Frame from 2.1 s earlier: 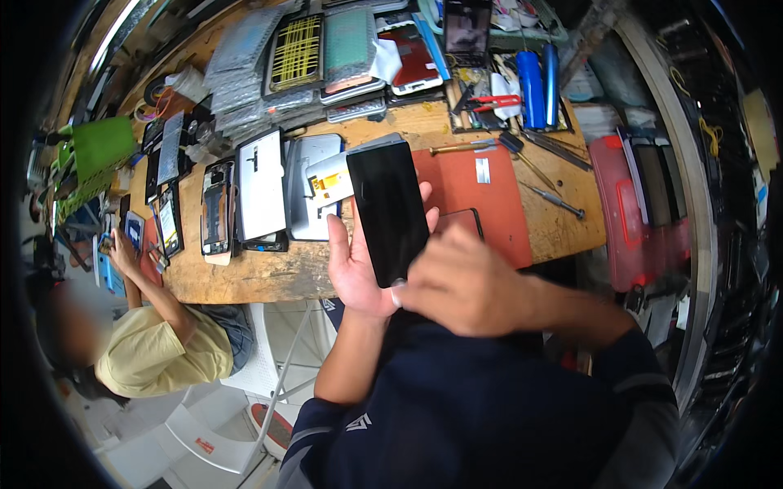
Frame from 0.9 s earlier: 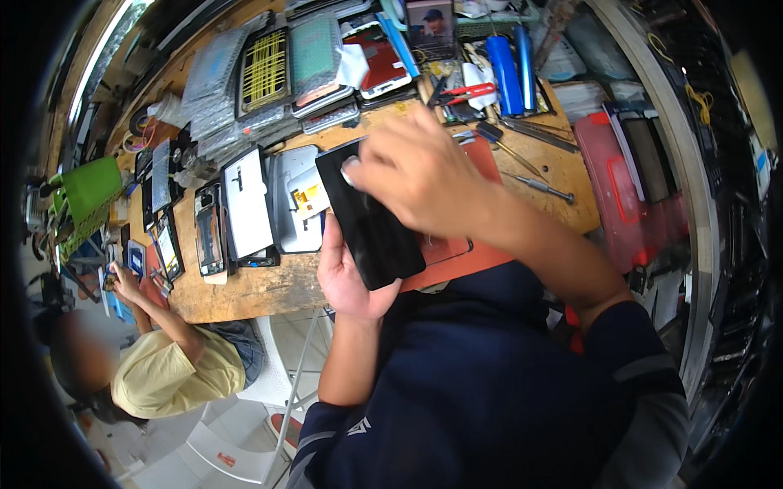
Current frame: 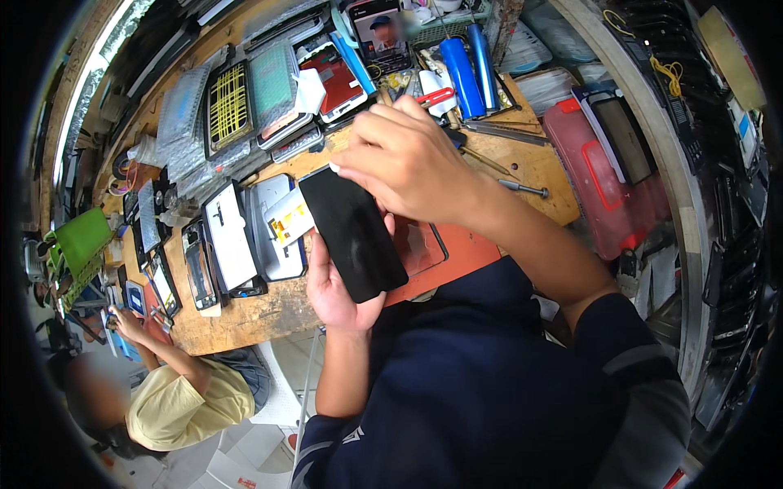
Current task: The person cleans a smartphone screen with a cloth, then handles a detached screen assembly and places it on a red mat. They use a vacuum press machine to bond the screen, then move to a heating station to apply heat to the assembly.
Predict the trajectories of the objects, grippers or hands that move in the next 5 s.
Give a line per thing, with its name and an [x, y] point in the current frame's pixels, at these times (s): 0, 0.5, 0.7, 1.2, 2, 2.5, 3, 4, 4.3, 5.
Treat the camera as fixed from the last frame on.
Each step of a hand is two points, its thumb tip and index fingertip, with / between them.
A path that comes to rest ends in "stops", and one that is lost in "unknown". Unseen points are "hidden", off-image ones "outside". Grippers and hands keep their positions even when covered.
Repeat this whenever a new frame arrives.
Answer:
black smartphone display panel: [354, 235] [349, 227] [341, 230] [334, 233] [359, 227] [374, 226] [377, 226] [398, 246] [385, 241] [369, 230]
small white cleaning cloth: [335, 166] [357, 196] [355, 214] [338, 234] [357, 246] [368, 243] [384, 288] [352, 183] [420, 157] [414, 227]
left hand: [308, 237]/[338, 198] [305, 236]/[337, 194] [301, 238]/[330, 193] [292, 242]/[316, 201] [299, 239]/[340, 188] [306, 239]/[361, 186] [300, 247]/[365, 188] [352, 253]/[390, 212] [343, 250]/[376, 202] [327, 237]/[361, 194]
right hand: [352, 173]/[347, 167] [378, 207]/[375, 197] [372, 225]/[366, 214] [362, 246]/[354, 235] [381, 255]/[375, 247] [392, 257]/[386, 245] [406, 301]/[398, 290] [376, 202]/[382, 199] [441, 165]/[428, 156] [441, 246]/[429, 231]

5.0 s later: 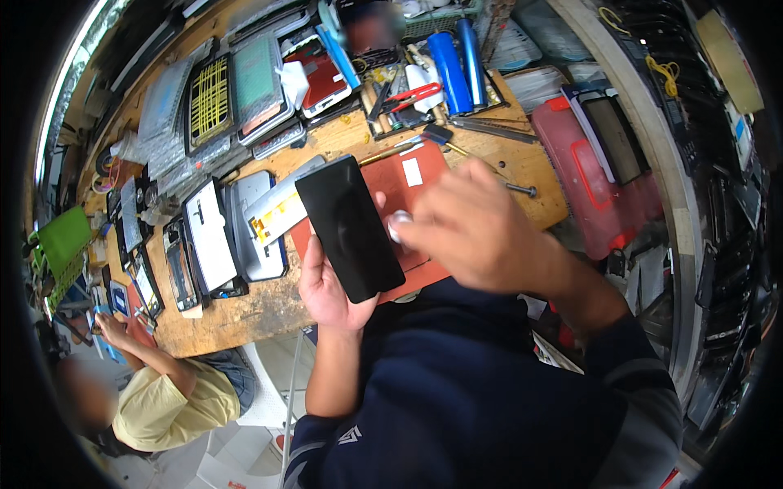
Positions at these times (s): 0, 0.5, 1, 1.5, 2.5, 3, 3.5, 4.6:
black smartphone display panel: [351, 229] [354, 231] [386, 232] [392, 227] [396, 226] [395, 228] [364, 215] [340, 209]
small white cleaning cloth: [398, 226] [404, 297] [369, 167] [402, 179] [369, 189] [358, 168] [364, 295] [390, 285]
left hand: [308, 237]/[342, 191] [314, 238]/[341, 195] [338, 235]/[370, 191] [343, 231]/[378, 185] [337, 221]/[382, 179] [321, 222]/[381, 174] [290, 228]/[348, 173] [301, 213]/[328, 167]
right hand: [426, 246]/[413, 231] [416, 312]/[409, 301] [396, 187]/[381, 174] [422, 202]/[415, 191] [387, 213]/[386, 207] [380, 179]/[370, 165] [384, 315]/[377, 300] [404, 298]/[390, 286]

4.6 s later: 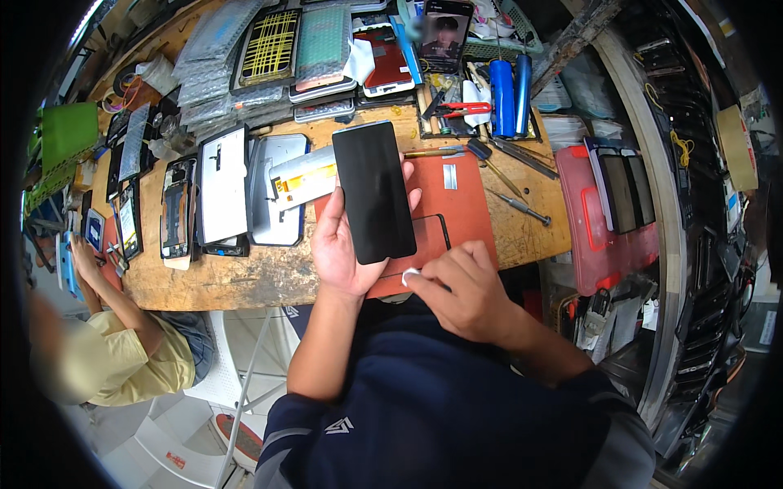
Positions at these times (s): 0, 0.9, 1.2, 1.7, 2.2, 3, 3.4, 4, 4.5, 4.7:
black smartphone display panel: [374, 192] [364, 189] [375, 199] [391, 215] [386, 226] [368, 216] [367, 214] [349, 212] [367, 215] [355, 218]
small white cleaning cloth: [410, 276] [402, 298] [435, 240] [373, 187] [357, 164] [423, 164] [412, 174] [382, 286] [379, 209] [365, 241]
left hand: [335, 185]/[372, 149] [318, 183]/[360, 140] [329, 191]/[371, 150] [343, 210]/[386, 172] [339, 220]/[377, 184] [319, 213]/[360, 174] [317, 211]/[363, 173] [309, 212]/[335, 173] [321, 215]/[358, 175] [317, 218]/[350, 179]
right hand: [421, 293]/[411, 278] [416, 307]/[406, 301] [453, 253]/[444, 241] [392, 208]/[380, 195] [380, 190]/[368, 174] [436, 173]/[430, 163] [426, 186]/[418, 172] [401, 301]/[391, 285] [409, 230]/[392, 212] [385, 267]/[374, 242]

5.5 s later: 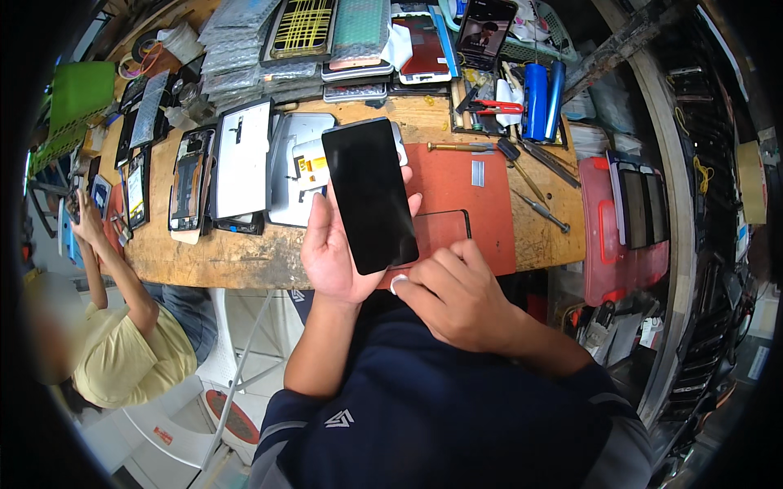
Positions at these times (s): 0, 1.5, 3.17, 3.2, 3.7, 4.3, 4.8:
black smartphone display panel: [371, 196] [384, 206] [387, 205] stops
small white cleaning cloth: [399, 284] hidden [417, 325] [417, 327] [423, 336] [430, 354] [431, 353]
left hand: [311, 192]/[354, 149] [316, 200]/[369, 156] [313, 200]/[370, 152] stops
right hand: [413, 298]/[408, 284] [398, 350]/[405, 330] [432, 336]/[426, 330] [431, 336]/[425, 329] [435, 347]/[436, 341] [442, 357]/[437, 354] [443, 358]/[443, 351]

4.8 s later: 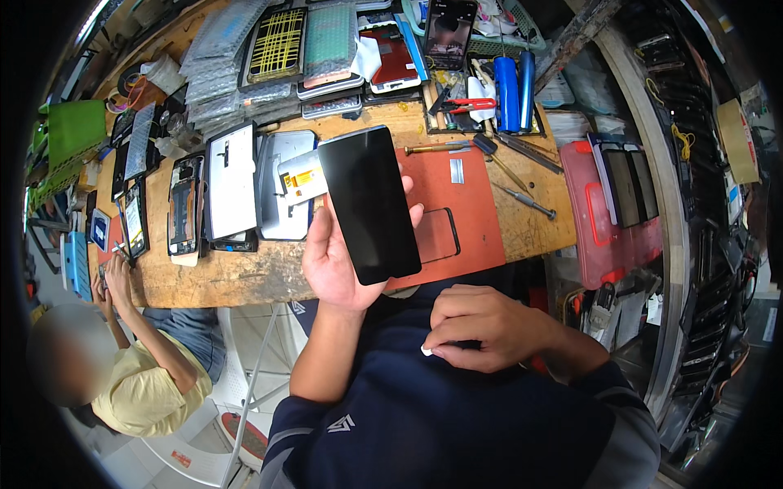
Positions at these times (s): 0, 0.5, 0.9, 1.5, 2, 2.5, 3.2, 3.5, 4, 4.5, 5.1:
black smartphone display panel: [369, 205] [370, 201] [371, 202] [382, 209] [429, 250] [433, 248] [418, 237] [410, 237] [400, 236] [392, 241] [388, 238]
small white cleaning cloth: [427, 350] hidden hidden hidden [427, 220] [473, 121] [526, 149] hidden hidden hidden hidden
left hand: [313, 207]/[355, 161] [308, 201]/[351, 155] [305, 204]/[350, 155] [332, 210]/[373, 165] [379, 250]/[412, 206] [384, 243]/[430, 206] [367, 234]/[421, 203] [363, 234]/[413, 201] [355, 230]/[401, 193] [348, 237]/[383, 197] unknown
right hand: [440, 354]/[438, 347] [721, 371]/[707, 368] [721, 411]/[713, 393] [694, 445]/[683, 436] [453, 235]/[448, 225] [489, 125]/[491, 119] [529, 132]/[527, 131] [531, 57]/[539, 37] [519, 90]/[526, 88] [485, 125]/[487, 139] [446, 292]/[434, 281]

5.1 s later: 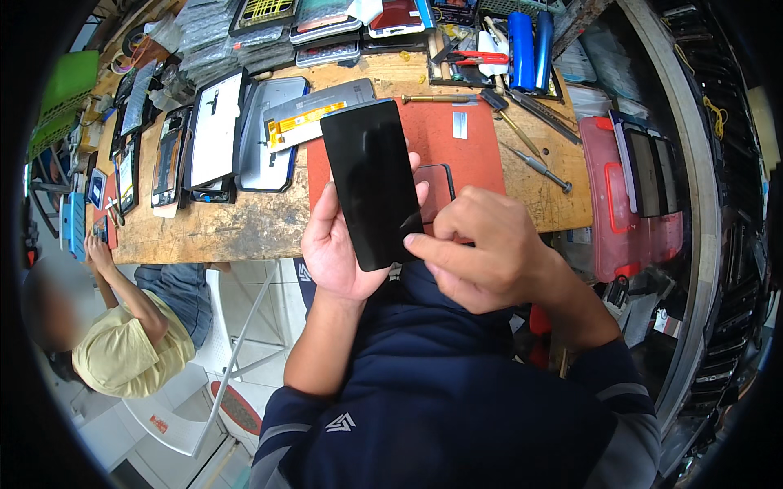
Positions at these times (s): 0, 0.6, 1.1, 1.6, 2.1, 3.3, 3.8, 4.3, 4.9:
black smartphone display panel: [372, 189] [368, 185] [365, 185] [361, 185] [315, 294] [399, 315] stops
clear glass panel with black border: [434, 189] [434, 189] [434, 189] [434, 189] [434, 189] [391, 207] [377, 192] [329, 235] [362, 240]
right hand: [436, 261]/[419, 244] [443, 256]/[451, 243] [448, 230]/[462, 227] [452, 224]/[462, 222] [472, 213]/[480, 210] [417, 253]/[412, 165] [403, 251]/[415, 171] [402, 190]/[407, 183] [413, 188]/[410, 183]

